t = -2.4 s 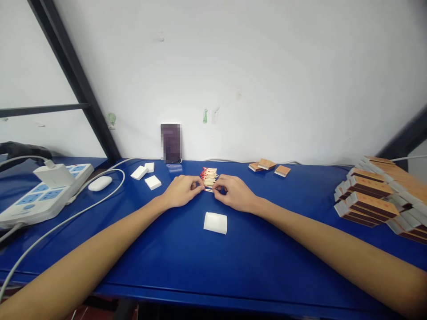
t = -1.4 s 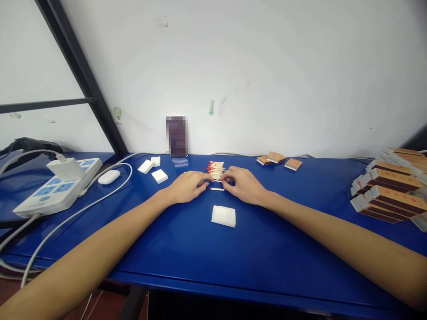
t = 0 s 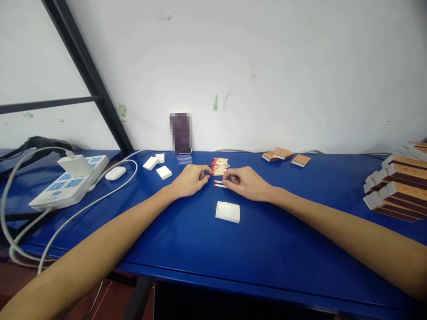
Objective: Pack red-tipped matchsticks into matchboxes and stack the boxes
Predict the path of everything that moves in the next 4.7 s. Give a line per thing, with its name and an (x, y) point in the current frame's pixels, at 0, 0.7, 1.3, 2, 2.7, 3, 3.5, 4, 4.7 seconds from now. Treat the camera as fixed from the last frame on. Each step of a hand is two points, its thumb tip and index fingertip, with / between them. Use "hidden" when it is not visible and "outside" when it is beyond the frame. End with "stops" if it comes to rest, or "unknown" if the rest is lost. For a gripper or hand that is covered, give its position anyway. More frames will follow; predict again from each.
right hand: (224, 182)/(225, 186) (225, 178)/(223, 178) (225, 179)/(219, 178) (227, 178)/(223, 179) (226, 179)/(220, 178) (226, 180)/(221, 179) (225, 178)/(220, 177) (225, 178)/(220, 176) (223, 184)/(223, 183)

